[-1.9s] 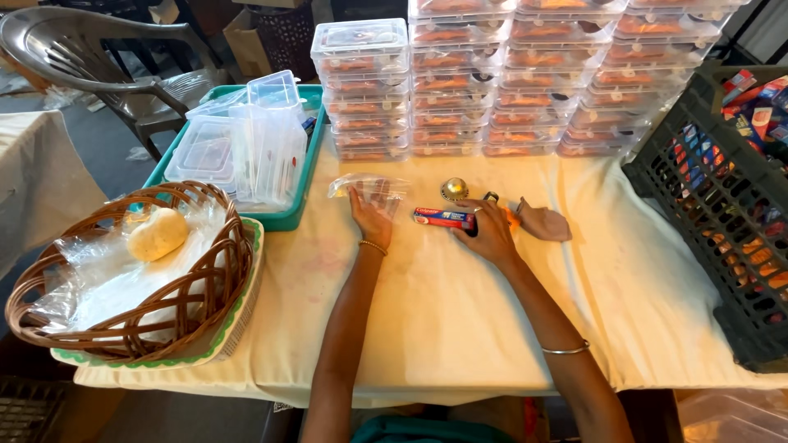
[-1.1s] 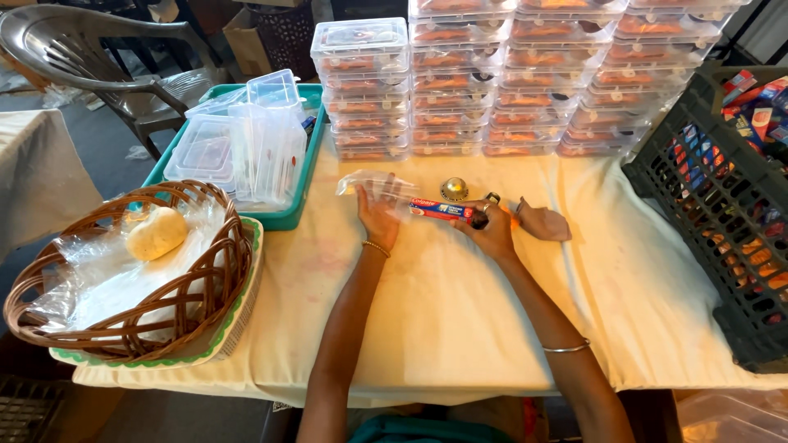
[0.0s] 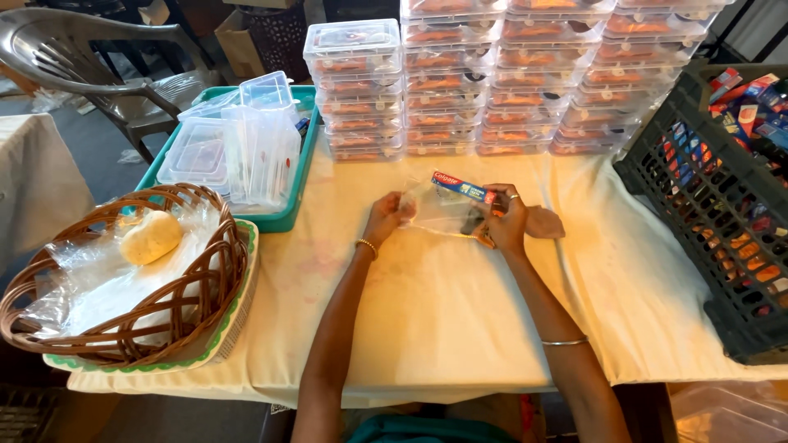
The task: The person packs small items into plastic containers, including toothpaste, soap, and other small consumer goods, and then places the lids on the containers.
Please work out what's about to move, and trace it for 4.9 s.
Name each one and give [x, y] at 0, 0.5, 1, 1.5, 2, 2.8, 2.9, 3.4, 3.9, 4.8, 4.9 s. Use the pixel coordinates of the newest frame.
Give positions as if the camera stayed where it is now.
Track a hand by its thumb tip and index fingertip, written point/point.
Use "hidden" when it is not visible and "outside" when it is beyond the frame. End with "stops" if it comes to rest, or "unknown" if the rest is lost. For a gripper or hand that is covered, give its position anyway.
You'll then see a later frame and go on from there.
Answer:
clear plastic zip bag: [441, 213] [431, 230] [435, 227] [436, 226] [437, 227] [413, 196] [417, 201] [420, 207] [440, 214] [435, 200] [431, 199]
red and blue toothpaste box: [463, 188] [444, 212] [438, 207] [438, 204] [436, 206] [393, 175] [397, 176] [404, 182] [432, 192] [414, 180] [412, 179]
small dark green bottle: [474, 221] [479, 214] [479, 215] [477, 218] [479, 214] [473, 191] [483, 176] [458, 199] [447, 204] [420, 193] [417, 191]
left hand: [414, 208]/[416, 204] [414, 209]/[417, 198] [417, 207]/[418, 194] [421, 208]/[419, 199] [423, 210]/[421, 199] [380, 186]/[378, 183] [384, 188]/[382, 184] [391, 188]/[389, 185] [424, 210]/[417, 196] [416, 200]/[401, 188] [413, 199]/[401, 187]
right hand: [477, 200]/[487, 187] [457, 221]/[469, 204] [462, 220]/[469, 202] [465, 218]/[473, 200] [463, 220]/[475, 200] [498, 192]/[500, 189] [512, 185]/[509, 182] [497, 189]/[490, 190] [480, 195]/[477, 193] [489, 213]/[506, 198] [491, 216]/[505, 206]

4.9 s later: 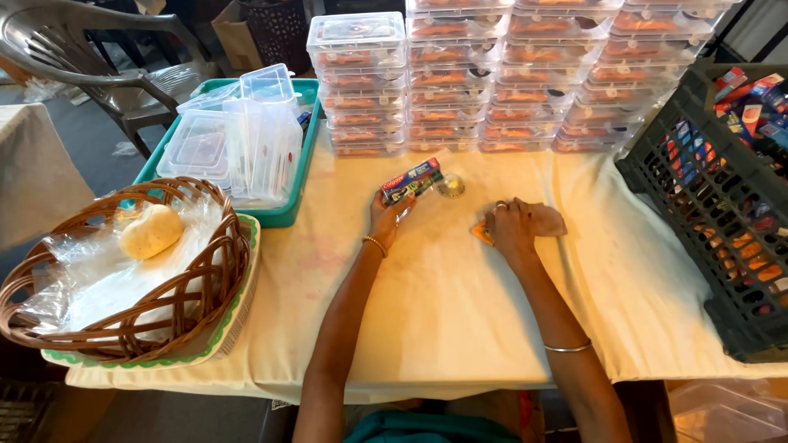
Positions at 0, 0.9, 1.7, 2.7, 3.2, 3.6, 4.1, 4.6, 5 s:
clear plastic zip bag: [428, 197] [419, 217] [424, 216] [424, 216] [427, 215] [426, 216] [424, 210] [446, 206] [467, 214]
red and blue toothpaste box: [410, 176] [410, 197] [419, 195] [419, 195] [419, 195] [420, 196] [423, 195] [457, 188] [491, 207]
small dark green bottle: [415, 188] [410, 209] [418, 206] [418, 206] [418, 206] [420, 208] [420, 205] [451, 197] [476, 211]
orange soap packet: [483, 231] [479, 221] [482, 199] [448, 225] [419, 229] [413, 226] [398, 222] [439, 215] [455, 225]
left hand: [411, 196]/[398, 185] [406, 217]/[384, 186] [387, 196]/[367, 172] [387, 194]/[375, 181] [384, 196]/[378, 184] [389, 195]/[385, 186] [451, 242]/[447, 237] [433, 196]/[433, 192] [453, 213]/[458, 206]
right hand: [489, 213]/[502, 203] [491, 199]/[502, 200] [502, 195]/[506, 188] [469, 216]/[465, 209] [450, 221]/[453, 212] [447, 221]/[454, 207] [484, 215]/[484, 198] [454, 230]/[472, 184] [453, 237]/[455, 211]

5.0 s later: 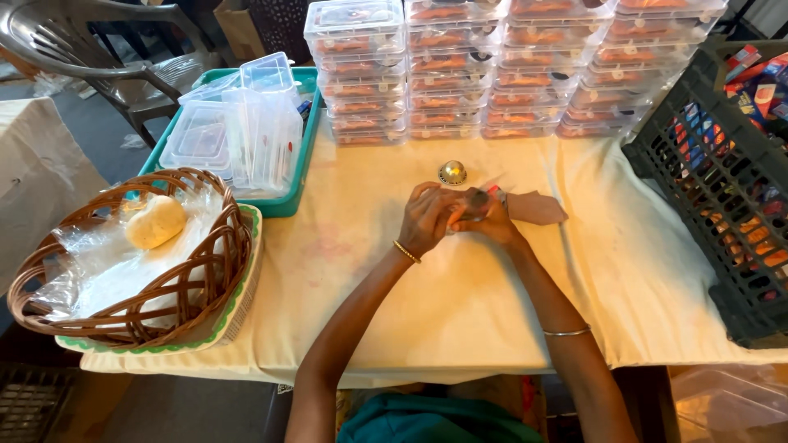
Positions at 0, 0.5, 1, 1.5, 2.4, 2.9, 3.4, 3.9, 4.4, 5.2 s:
clear plastic zip bag: [468, 204] [457, 202] [456, 203] [455, 199] [437, 198] [440, 200] [450, 201] stops
red and blue toothpaste box: [492, 197] [483, 196] [479, 204] [476, 200] [458, 201] [461, 201] [474, 201] [472, 205] stops
small dark green bottle: [477, 202] [463, 201] [461, 205] [458, 204] [442, 203] [442, 205] [454, 206] stops
orange soap packet: [454, 217] [439, 207] [439, 208] [435, 205] [419, 203] [423, 204] [434, 204] [430, 209] stops
left hand: [454, 204]/[458, 197] [431, 193]/[418, 165] [427, 185]/[426, 182] [425, 180]/[423, 176] [403, 175]/[405, 172] [409, 178]/[410, 176] [417, 180]/[419, 176] [447, 206]/[443, 186] [441, 194]/[443, 188] [423, 182]/[426, 175]
right hand: [454, 228]/[456, 201] [453, 209]/[466, 197] [490, 181]/[486, 170] [494, 180]/[495, 172] [510, 179]/[506, 176] [457, 207]/[482, 166] [465, 200]/[468, 187] [463, 204]/[467, 189] [467, 196]/[468, 177] [487, 184]/[482, 176]

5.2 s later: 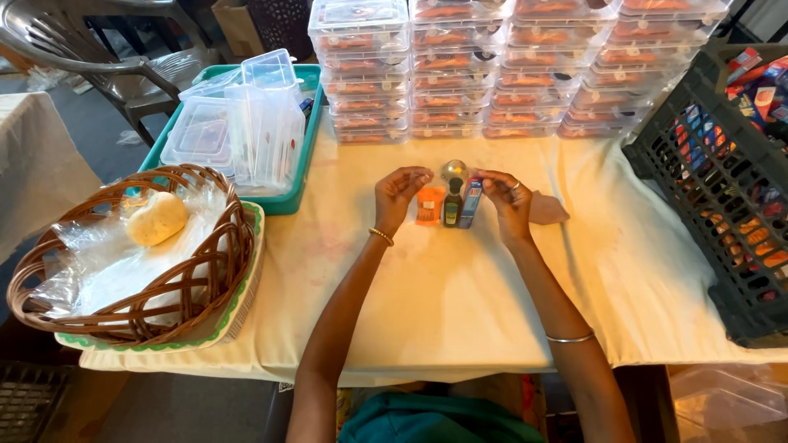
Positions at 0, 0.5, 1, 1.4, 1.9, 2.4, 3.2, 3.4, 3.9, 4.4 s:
clear plastic zip bag: [448, 201] [447, 201] [444, 201] [447, 199] [447, 199] [445, 199] [432, 184] [433, 183] [433, 186] [434, 193]
red and blue toothpaste box: [470, 203] [469, 205] [466, 205] [467, 203] [468, 203] [465, 204] [452, 181] stops
small dark green bottle: [452, 204] [451, 206] [447, 206] [450, 204] [450, 204] [447, 206] [438, 182] stops
orange soap packet: [428, 206] [428, 205] [426, 204] [429, 202] [429, 203] [428, 202] [417, 183] [420, 183] [420, 185] [418, 193]
left hand: [423, 178]/[426, 171] [416, 177]/[418, 175] [411, 176]/[414, 177] [415, 175]/[418, 174] [424, 175]/[422, 173] [418, 175]/[411, 166] [405, 194]/[414, 187] [413, 203]/[424, 196] [413, 216]/[414, 215] [409, 206]/[409, 206]
right hand: [486, 181]/[482, 172] [491, 184]/[487, 178] [485, 187]/[482, 188] [491, 182]/[489, 180] [489, 179]/[500, 175] [485, 183]/[505, 165] [468, 203]/[467, 196] [475, 204]/[471, 200] [483, 207]/[475, 205] [490, 207]/[485, 203]

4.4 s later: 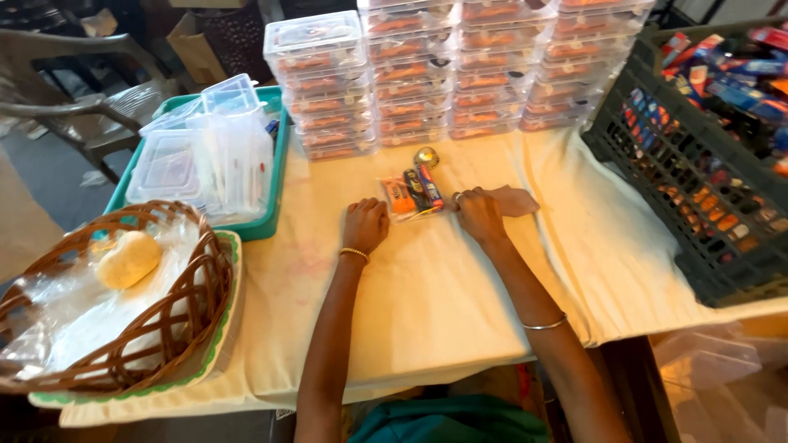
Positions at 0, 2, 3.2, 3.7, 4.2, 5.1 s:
clear hinged plastic container: hidden outside [427, 185] [434, 192] [410, 205] [373, 170]
left hand: [384, 216]/[384, 216] [373, 219]/[371, 221] [380, 201]/[383, 191] [406, 223]/[395, 187] [336, 187]/[359, 185] [328, 187]/[350, 182]
right hand: [463, 208]/[458, 205] outside [425, 246]/[421, 243] [420, 251]/[421, 250] [418, 249]/[398, 245] [427, 217]/[424, 200]

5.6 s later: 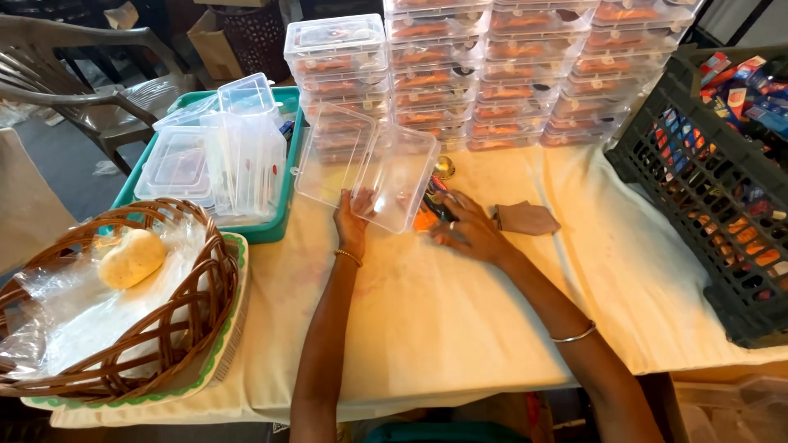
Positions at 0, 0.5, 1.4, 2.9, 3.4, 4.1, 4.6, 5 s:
clear plastic zip bag: [436, 206] [459, 209] [459, 209] [467, 201] [496, 164] [451, 199] [444, 203] [440, 211]
red and blue toothpaste box: [443, 188] [456, 190] [456, 190] [465, 181] [505, 141] [449, 177] [443, 183] [436, 192]
small dark green bottle: [436, 203] [456, 202] [456, 202] [464, 192] [496, 155] [449, 190] [441, 197] [437, 204]
orange soap packet: [424, 219] [456, 221] [456, 221] [461, 209] [487, 176] [445, 211] [437, 214] [435, 220]
clear hinged plastic container: [389, 176] [396, 181] [383, 177] [395, 184] [446, 222] stops
left hand: [342, 191]/[357, 188] [349, 189]/[357, 187] [337, 189]/[351, 188] [337, 188]/[358, 188] [386, 183]/[366, 173] [401, 202]/[396, 193] [393, 202]/[393, 196] [391, 197]/[391, 191]
right hand: [437, 243]/[432, 231] [500, 197]/[506, 197] [482, 210]/[499, 192] [489, 195]/[490, 194] [530, 173]/[533, 173] [482, 192]/[483, 194] [472, 196]/[475, 198] [471, 199]/[470, 201]

